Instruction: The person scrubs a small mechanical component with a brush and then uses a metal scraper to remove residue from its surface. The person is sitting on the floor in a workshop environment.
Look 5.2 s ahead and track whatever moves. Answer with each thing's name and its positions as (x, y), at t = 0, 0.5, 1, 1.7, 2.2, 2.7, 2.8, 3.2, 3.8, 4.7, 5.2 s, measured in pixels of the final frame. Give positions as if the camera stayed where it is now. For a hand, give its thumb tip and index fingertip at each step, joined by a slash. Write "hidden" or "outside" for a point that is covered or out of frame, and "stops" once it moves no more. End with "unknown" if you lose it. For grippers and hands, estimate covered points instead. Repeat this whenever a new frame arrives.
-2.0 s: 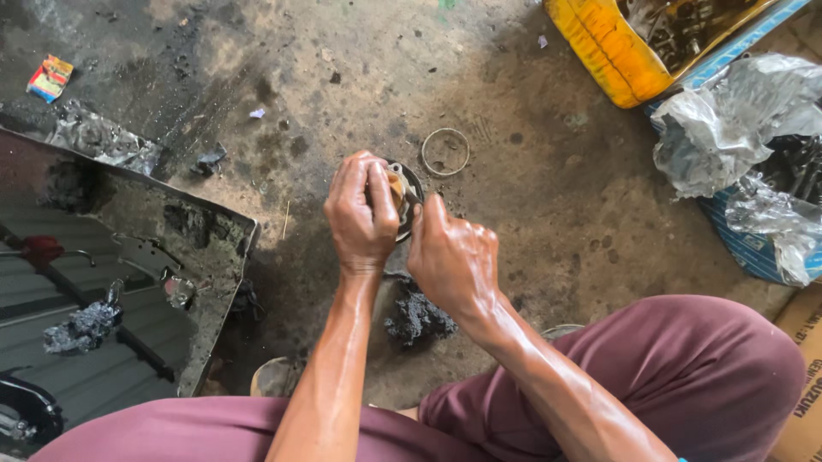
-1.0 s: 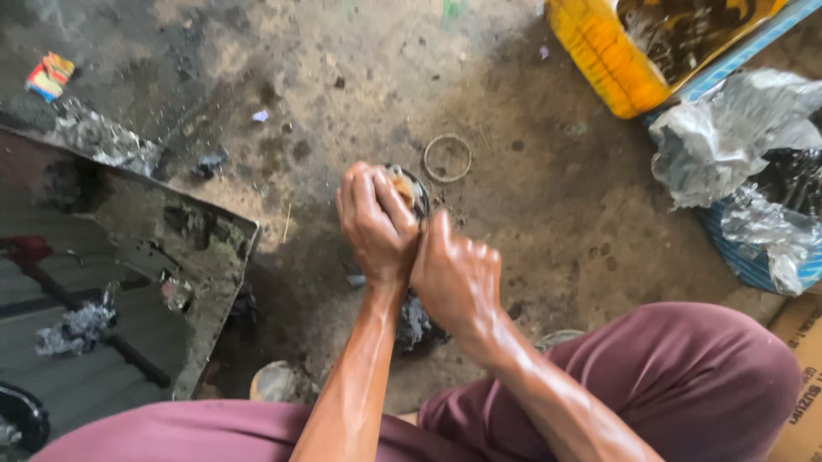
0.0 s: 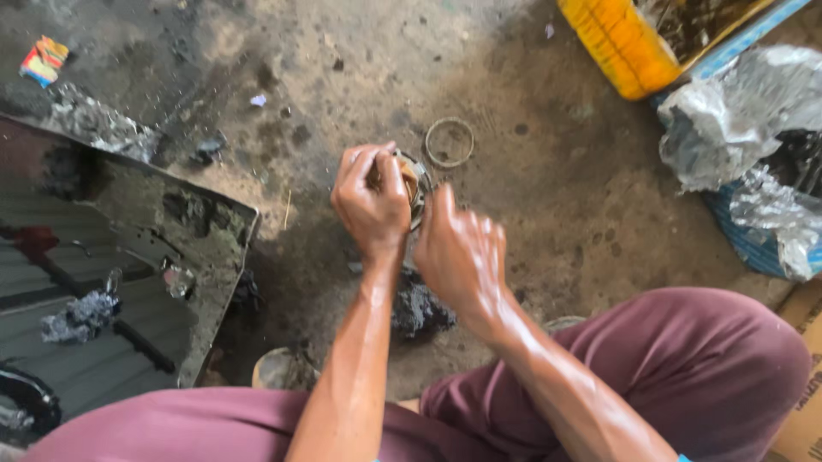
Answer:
small flat grey scraper: (429, 195) (426, 186) hidden hidden (434, 214) (437, 186) (427, 182) (418, 244) (418, 245) hidden hidden
left hand: (383, 152)/(388, 145) (379, 156)/(387, 148) (383, 162)/(392, 159) (398, 158)/(403, 160) (381, 150)/(388, 144) (388, 154)/(389, 137) (380, 150)/(392, 147) (378, 153)/(392, 150) (379, 159)/(388, 151) (401, 158)/(407, 147) (402, 163)/(405, 151)
right hand: (427, 205)/(439, 210) (425, 194)/(437, 203) (426, 191)/(440, 198) (434, 204)/(449, 211) (438, 236)/(451, 230) (436, 199)/(441, 174) (434, 205)/(436, 171) (436, 232)/(439, 182) (432, 229)/(437, 172) (449, 215)/(446, 165) (451, 227)/(446, 184)

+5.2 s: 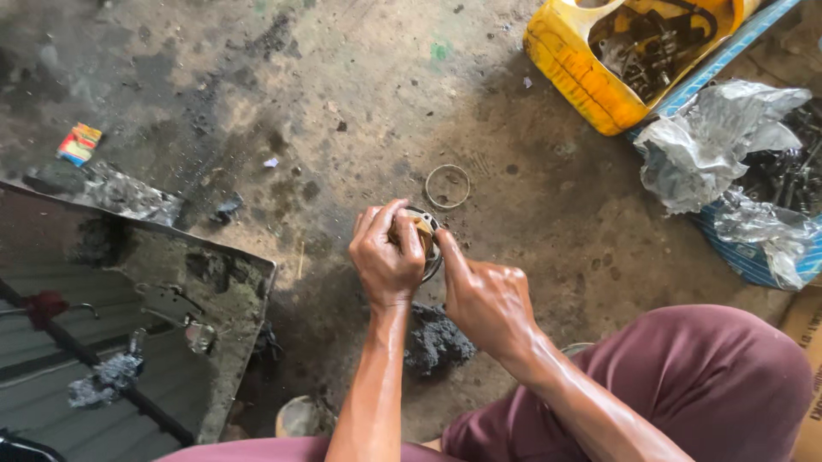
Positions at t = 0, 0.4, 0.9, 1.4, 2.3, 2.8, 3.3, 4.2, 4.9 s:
small flat grey scraper: hidden hidden (448, 233) hidden hidden hidden (442, 270) hidden hidden
left hand: (402, 212)/(404, 200) (402, 213)/(404, 202) (397, 213)/(394, 200) (392, 213)/(402, 205) (402, 211)/(411, 206) (399, 208)/(406, 203) (394, 213)/(397, 206) (393, 212)/(404, 210) (382, 203)/(395, 200)
right hand: (450, 268)/(443, 228) (445, 246)/(439, 207) (458, 256)/(456, 222) (448, 266)/(442, 214) (449, 248)/(437, 211) (449, 256)/(452, 212) (453, 261)/(453, 221) (447, 268)/(450, 228) (448, 261)/(446, 227)

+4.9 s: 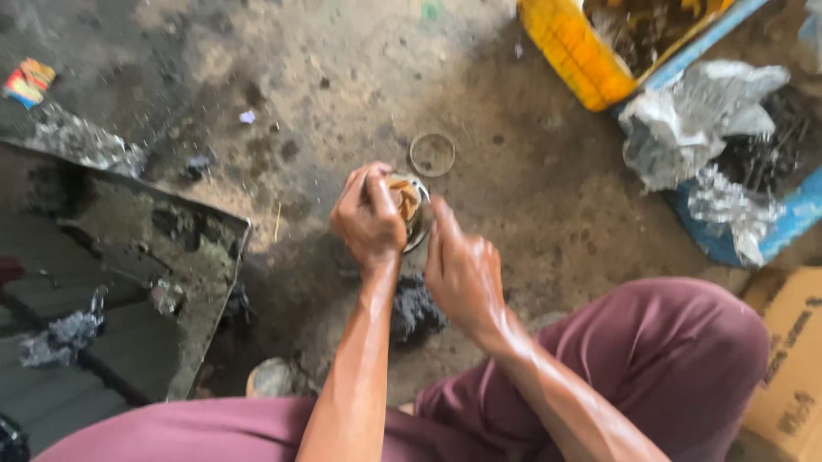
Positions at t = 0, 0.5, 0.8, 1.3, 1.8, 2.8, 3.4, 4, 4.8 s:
round metal water pump with orange impeller: (402, 205) (379, 188) (386, 185) (387, 188) (390, 199) (385, 192) (394, 180) stops
left hand: (369, 171)/(382, 168) (367, 162)/(364, 154) (366, 155)/(365, 150) (371, 155)/(369, 148) (387, 166)/(390, 156) (366, 164)/(361, 159) (366, 148)/(382, 151) (369, 149)/(381, 145) (362, 143)/(376, 142)
right hand: (435, 230)/(434, 197) (413, 186)/(402, 161) (416, 213)/(421, 173) (422, 220)/(421, 179) (424, 203)/(414, 168) (424, 228)/(424, 186) (423, 215)/(422, 177) (427, 204)/(428, 173) (426, 203)/(430, 175)

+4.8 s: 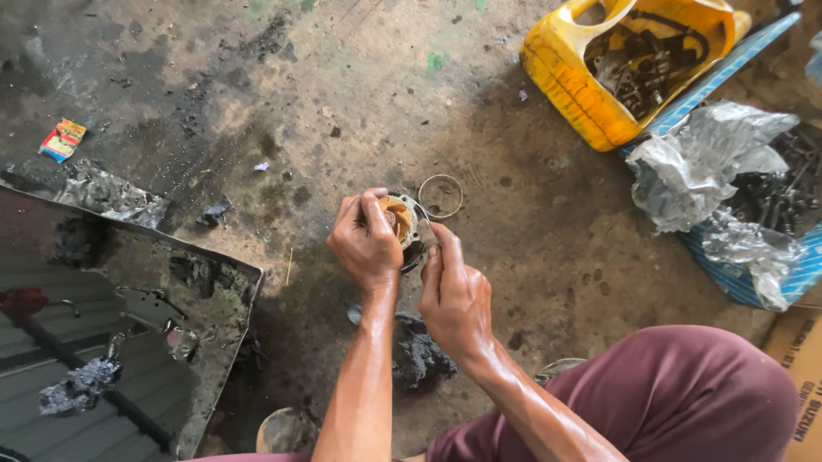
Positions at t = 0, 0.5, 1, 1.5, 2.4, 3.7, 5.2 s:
right hand: (430, 253)/(434, 225) (426, 260)/(427, 214) (432, 271)/(429, 224) (433, 240)/(432, 205) (425, 253)/(421, 217) (432, 252)/(429, 222) (428, 269)/(425, 226)

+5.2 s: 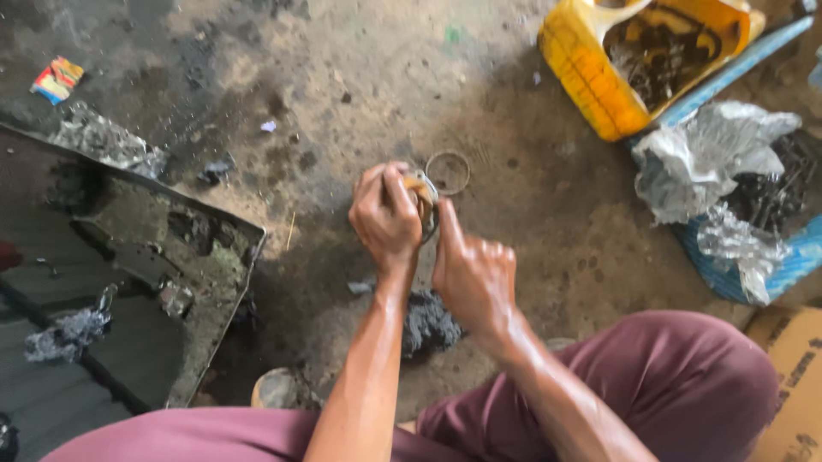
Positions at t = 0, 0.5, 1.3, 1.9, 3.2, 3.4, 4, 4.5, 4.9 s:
small flat grey scraper: hidden hidden hidden (429, 184) (432, 197) (433, 199) (501, 222) (445, 219) (438, 192)
left hand: (388, 166)/(402, 168) (389, 175)/(402, 176) (388, 173)/(400, 174) (401, 166)/(405, 160) (399, 177)/(398, 175) (399, 183)/(397, 179) (406, 181)/(409, 172) (393, 170)/(397, 164) (395, 174)/(395, 169)
right hand: (445, 241)/(446, 197) (448, 238)/(445, 191) (444, 214)/(442, 192) (445, 202)/(429, 171) (449, 242)/(449, 196) (442, 222)/(438, 194) (515, 230)/(511, 199) (446, 234)/(451, 204) (446, 222)/(447, 188)

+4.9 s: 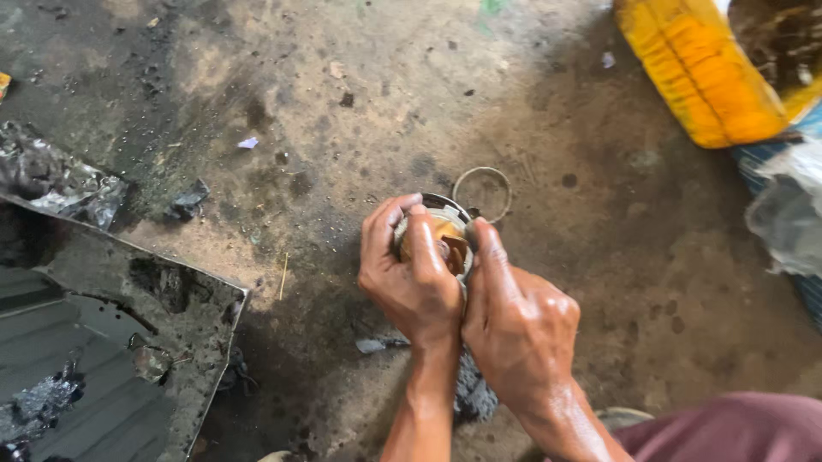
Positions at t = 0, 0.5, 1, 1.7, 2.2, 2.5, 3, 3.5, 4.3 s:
round metal water pump with orange impeller: (437, 243) (444, 271) (450, 258) (443, 253) (443, 250) (450, 265) (446, 237) (446, 251) (451, 247)
small flat grey scraper: (473, 235) (471, 245) (472, 315) (471, 305) hidden hidden hidden hidden hidden
left hand: (413, 212)/(413, 202) (442, 228)/(429, 225) (416, 224)/(425, 211) (416, 220)/(420, 220) (420, 204)/(435, 199) (447, 209)/(456, 206) (422, 206)/(423, 190) (431, 209)/(439, 188) (425, 212)/(434, 188)
right hand: (483, 276)/(485, 231) (494, 271)/(480, 230) (487, 289)/(490, 240) (485, 303)/(499, 234) (504, 285)/(490, 220) (501, 266)/(470, 209) (486, 276)/(483, 213) (499, 275)/(480, 215) (501, 270)/(490, 214)

